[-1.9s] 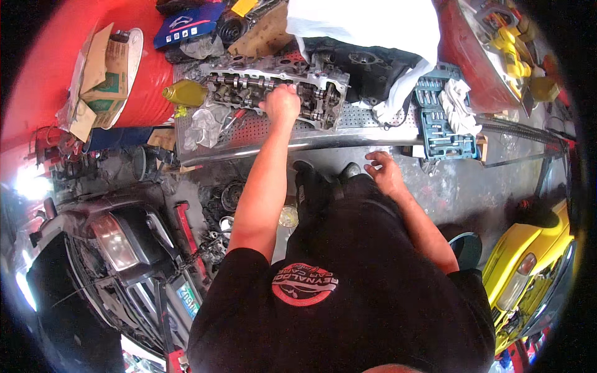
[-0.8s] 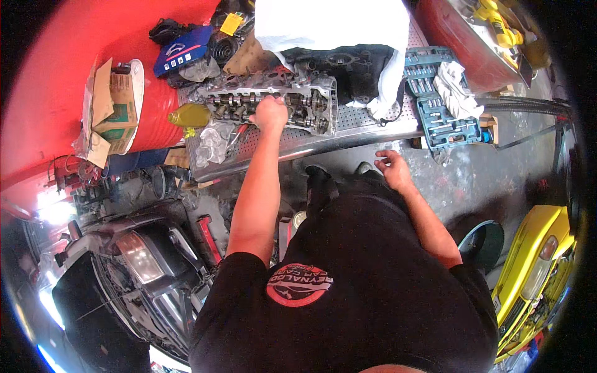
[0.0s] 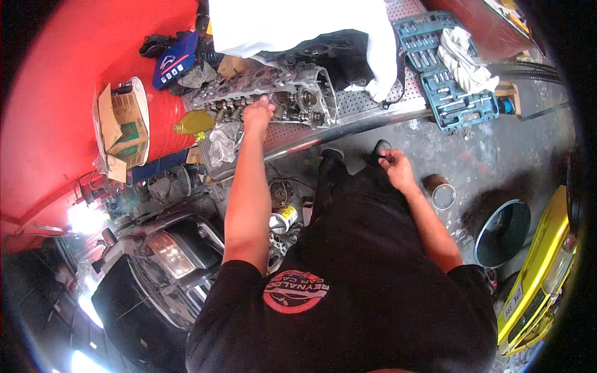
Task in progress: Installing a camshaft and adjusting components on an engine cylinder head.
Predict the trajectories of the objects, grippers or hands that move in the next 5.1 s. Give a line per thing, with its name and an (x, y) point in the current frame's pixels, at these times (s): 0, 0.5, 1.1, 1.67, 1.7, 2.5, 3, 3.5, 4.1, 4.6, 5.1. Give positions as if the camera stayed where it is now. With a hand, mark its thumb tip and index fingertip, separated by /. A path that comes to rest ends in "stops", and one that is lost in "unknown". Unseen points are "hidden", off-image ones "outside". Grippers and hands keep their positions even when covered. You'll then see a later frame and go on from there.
silver camshaft bearing cap: hidden hidden hidden hidden hidden hidden hidden (197, 111) (158, 141) (167, 166) (169, 170)
left hand: (268, 97)/(269, 106) (268, 97)/(269, 109) (275, 93)/(272, 100) (300, 106)/(293, 104) (298, 107)/(291, 103) (201, 134)/(199, 133) (210, 104)/(209, 107) (200, 113)/(193, 111) (164, 142)/(151, 145) (170, 169)/(162, 172) (166, 173)/(167, 171)
right hand: (380, 162)/(382, 155) (387, 168)/(388, 162) (362, 154)/(365, 149) (311, 113)/(315, 111) (307, 111)/(312, 108) (314, 109)/(326, 114) (322, 114)/(335, 117) (325, 111)/(337, 116) (321, 102)/(336, 105) (301, 97)/(314, 97) (301, 94)/(314, 95)

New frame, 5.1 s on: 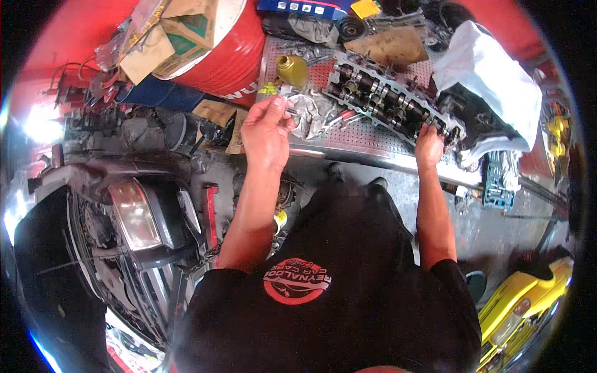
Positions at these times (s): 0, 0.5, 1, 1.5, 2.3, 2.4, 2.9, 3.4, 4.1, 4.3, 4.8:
silver camshaft bearing cap: (285, 100) (306, 95) (343, 76) (347, 88) (354, 87) (354, 86) (354, 85) (354, 85) (355, 79) (354, 77) (345, 81)
left hand: (276, 100)/(277, 99) (304, 98)/(299, 84) (343, 81)/(338, 73) (350, 88)/(343, 83) (357, 86)/(351, 79) (357, 85)/(351, 79) (359, 87)/(352, 81) (359, 85)/(352, 83) (358, 82)/(350, 81) (353, 82)/(346, 84) (345, 82)/(337, 87)
right hand: (424, 125)/(428, 132) (424, 128)/(428, 134) (423, 130)/(428, 137) (420, 135)/(426, 142) (426, 134)/(429, 140) (426, 133)/(430, 141) (427, 132)/(432, 140) (425, 133)/(430, 140) (425, 131)/(428, 140) (424, 130)/(428, 140) (418, 136)/(421, 144)

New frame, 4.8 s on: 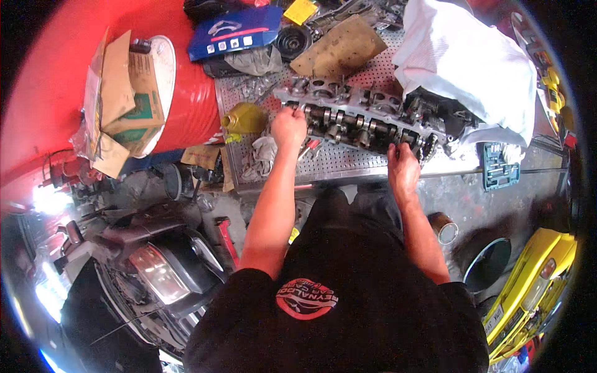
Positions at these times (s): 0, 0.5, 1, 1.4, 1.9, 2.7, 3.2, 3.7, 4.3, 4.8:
silver camshaft bearing cap: (300, 109) (297, 116) (306, 116) (311, 116) (309, 118) (298, 117) (297, 114) (299, 114) (301, 114) (295, 114)
left hand: (301, 110)/(294, 118) (298, 122)/(292, 121) (306, 120)/(299, 119) (310, 122)/(306, 125) (309, 126)/(304, 126) (300, 120)/(295, 126) (300, 116)/(291, 123) (301, 115)/(294, 121) (301, 119)/(294, 121) (297, 115)/(292, 124)
right hand: (393, 146)/(399, 153) (389, 152)/(395, 157) (369, 147)/(375, 140) (317, 118)/(317, 100) (315, 118)/(318, 99) (314, 117)/(310, 105) (313, 114)/(307, 102) (316, 117)/(308, 100) (318, 120)/(310, 100) (315, 114)/(307, 102)

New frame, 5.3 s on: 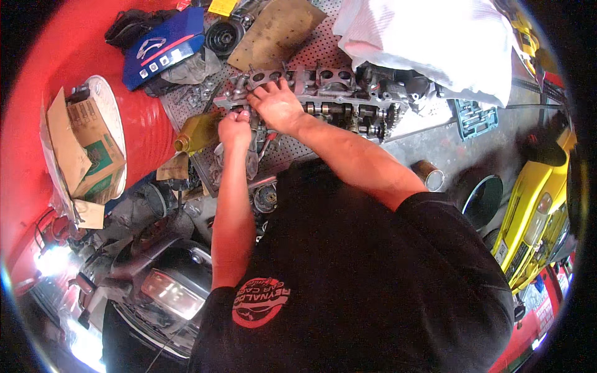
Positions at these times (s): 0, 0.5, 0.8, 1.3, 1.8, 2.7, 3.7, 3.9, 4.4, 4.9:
silver camshaft bearing cap: (244, 110) (252, 110) (252, 117) (256, 116) hidden hidden hidden hidden hidden hidden
silver camshaft bearing cap: hidden hidden hidden hidden hidden hidden (177, 164) (226, 198) (311, 233) (356, 243)
left hand: (247, 111)/(245, 119) (250, 109)/(243, 114) (251, 118)/(246, 128) (259, 122)/(252, 125) (266, 117)/(258, 120) (209, 99)/(205, 103) (175, 175)/(168, 168) (219, 214)/(213, 203) (309, 240)/(293, 245) (348, 245)/(350, 262)
right hand: (262, 110)/(254, 99) (268, 110)/(254, 95) (267, 109)/(255, 95) (272, 111)/(257, 92) (277, 109)/(260, 89) (287, 143)/(280, 124) (223, 154)/(212, 131) (228, 189)/(215, 179) (324, 223)/(303, 218) (369, 229)/(357, 236)

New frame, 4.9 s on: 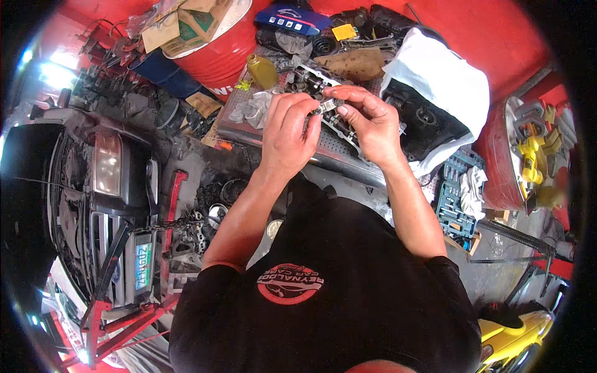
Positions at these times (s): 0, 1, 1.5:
silver camshaft bearing cap: (326, 106) (334, 124) (336, 146)
left hand: (315, 117)/(315, 104) (325, 135)/(324, 123) (329, 153)/(330, 143)
right hand: (339, 109)/(332, 95) (342, 131)/(342, 115) (347, 142)/(342, 143)

